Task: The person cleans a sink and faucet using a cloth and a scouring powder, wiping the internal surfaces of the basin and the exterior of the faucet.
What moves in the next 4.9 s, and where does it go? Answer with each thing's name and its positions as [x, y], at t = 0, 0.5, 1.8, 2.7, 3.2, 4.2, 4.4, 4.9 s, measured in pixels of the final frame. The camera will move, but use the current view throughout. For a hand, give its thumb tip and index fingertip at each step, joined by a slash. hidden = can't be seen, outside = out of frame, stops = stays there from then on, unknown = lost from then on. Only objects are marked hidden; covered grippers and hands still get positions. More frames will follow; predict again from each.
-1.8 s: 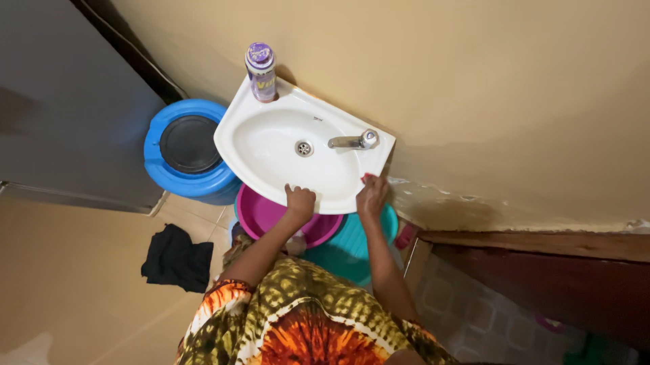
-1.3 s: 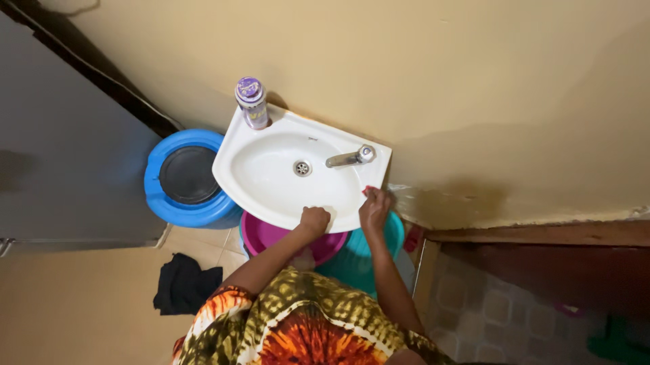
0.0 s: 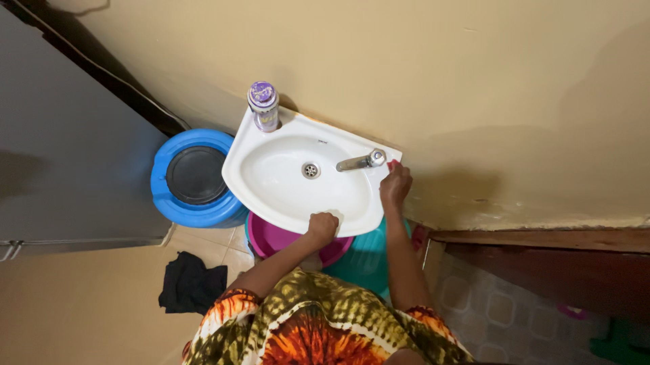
red scouring cloth: [392, 165] [391, 154] [376, 169] [368, 172] [367, 170] [374, 172] stops
right hand: [393, 167]/[392, 162] [388, 159]/[384, 152] [377, 172]/[373, 170] [368, 176]/[366, 172] [363, 175]/[361, 172] [374, 172]/[372, 170] stops

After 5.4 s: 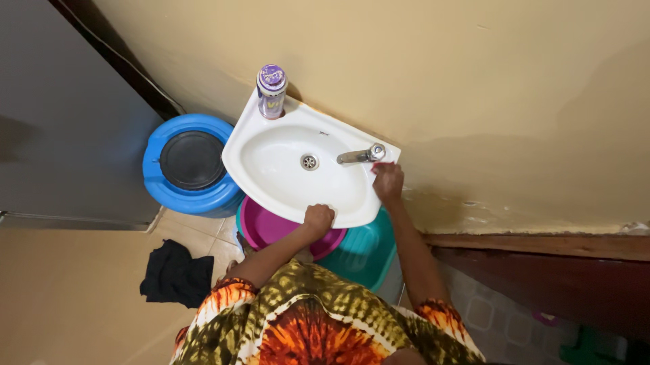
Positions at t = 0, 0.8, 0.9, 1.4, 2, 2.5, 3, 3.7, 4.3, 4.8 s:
red scouring cloth: [378, 167] [374, 171] [368, 171] [363, 170] [366, 172] [367, 169] [368, 172] [379, 169] stops
left hand: [327, 218]/[328, 219] [328, 218]/[329, 218] [329, 218]/[330, 219] [328, 220]/[329, 219] [339, 172]/[345, 155] stops
right hand: [378, 170]/[374, 168] [372, 172]/[370, 171] [364, 172]/[364, 170] [362, 174]/[361, 169] [362, 181]/[362, 171] [358, 177]/[352, 165] [363, 179]/[362, 170] [382, 172]/[379, 169] stops

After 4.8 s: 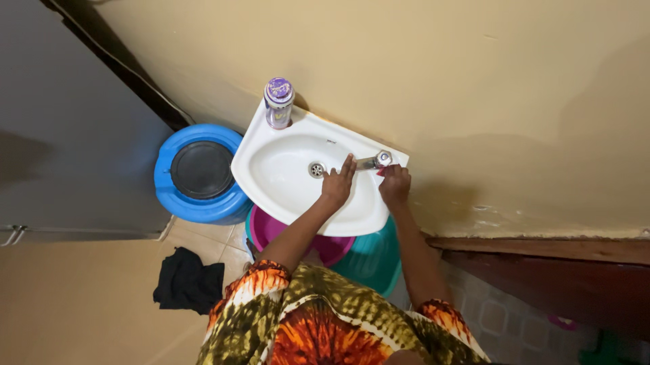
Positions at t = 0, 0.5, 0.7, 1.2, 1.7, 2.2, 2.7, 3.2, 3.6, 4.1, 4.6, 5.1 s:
red scouring cloth: [383, 172] [385, 185] [395, 180] [393, 170] [385, 160] [387, 177] [397, 177] [379, 156] [376, 163] [378, 155] [382, 165] [379, 158]
left hand: [343, 181]/[352, 160] [344, 181]/[352, 160] [345, 182]/[352, 161] [344, 184]/[352, 162] [344, 183]/[352, 162] [344, 183]/[352, 161] [344, 183]/[353, 162] [347, 179]/[354, 168] [346, 180]/[353, 170] [346, 177]/[350, 171] [345, 179]/[349, 174] [347, 181]/[347, 176]
right hand: [388, 176]/[385, 172] [388, 181]/[384, 179] [403, 169]/[395, 169] [399, 163]/[403, 159] [380, 167]/[383, 160] [391, 167]/[398, 162] [406, 167]/[404, 159] [381, 159]/[379, 155] [373, 169]/[370, 165] [384, 158]/[381, 154] stops

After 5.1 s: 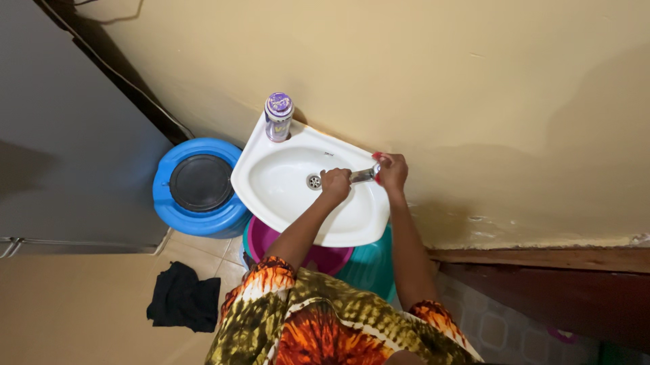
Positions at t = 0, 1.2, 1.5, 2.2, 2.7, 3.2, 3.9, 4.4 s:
red scouring cloth: [380, 162] [375, 163] [362, 167] [354, 165] [355, 165] [361, 165] [351, 163] [353, 162]
left hand: [348, 185]/[349, 180] [350, 178]/[351, 172] [348, 176]/[350, 170] [344, 178]/[349, 172] [344, 181]/[341, 173] [348, 180]/[341, 174] [347, 175]/[344, 171] [347, 175]/[339, 159]
right hand: [383, 158]/[380, 155] [370, 172]/[370, 163] [362, 175]/[363, 168] [349, 173]/[354, 167] [356, 172]/[356, 168] [360, 178]/[360, 173] [352, 169]/[351, 163] [356, 171]/[355, 164]

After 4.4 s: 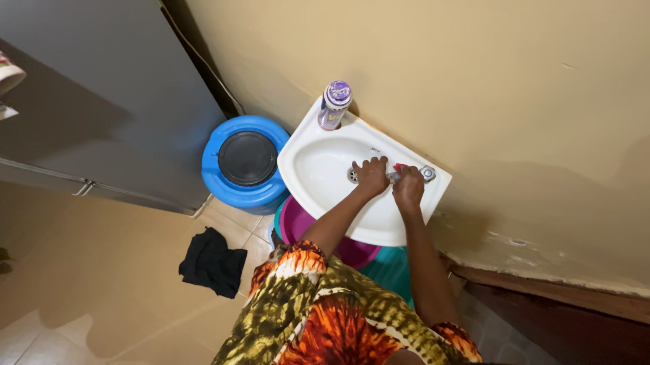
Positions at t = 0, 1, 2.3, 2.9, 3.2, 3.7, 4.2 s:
red scouring cloth: [399, 168] [396, 187] [394, 177] [402, 176] [391, 177] stops
left hand: [389, 180]/[384, 162] [389, 185]/[386, 178] [388, 184]/[383, 179] stops
right hand: [400, 177]/[400, 170] [397, 184]/[405, 180] [395, 184]/[394, 178] [400, 186]/[400, 179] [391, 186]/[390, 179] [392, 192]/[393, 178] [395, 189]/[396, 180]

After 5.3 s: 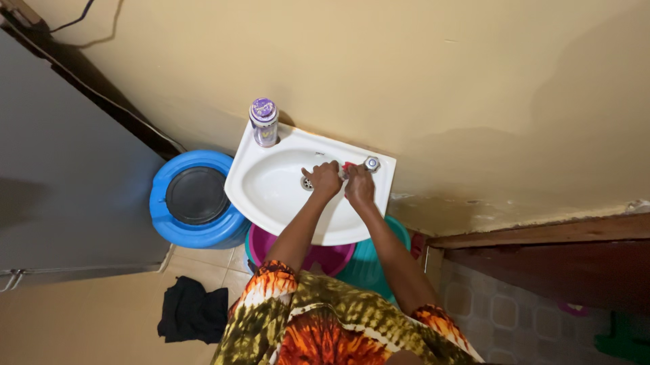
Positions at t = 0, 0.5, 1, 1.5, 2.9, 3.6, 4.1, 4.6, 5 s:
red scouring cloth: [348, 167] [370, 157] [368, 157] [363, 167] hidden [366, 154] stops
right hand: [352, 177]/[348, 169] [369, 167]/[366, 157] [370, 157]/[366, 158] [361, 162]/[362, 164] [364, 151]/[368, 152] [368, 153]/[372, 151] [373, 154]/[373, 150] [369, 158]/[371, 152] [370, 165]/[371, 155]

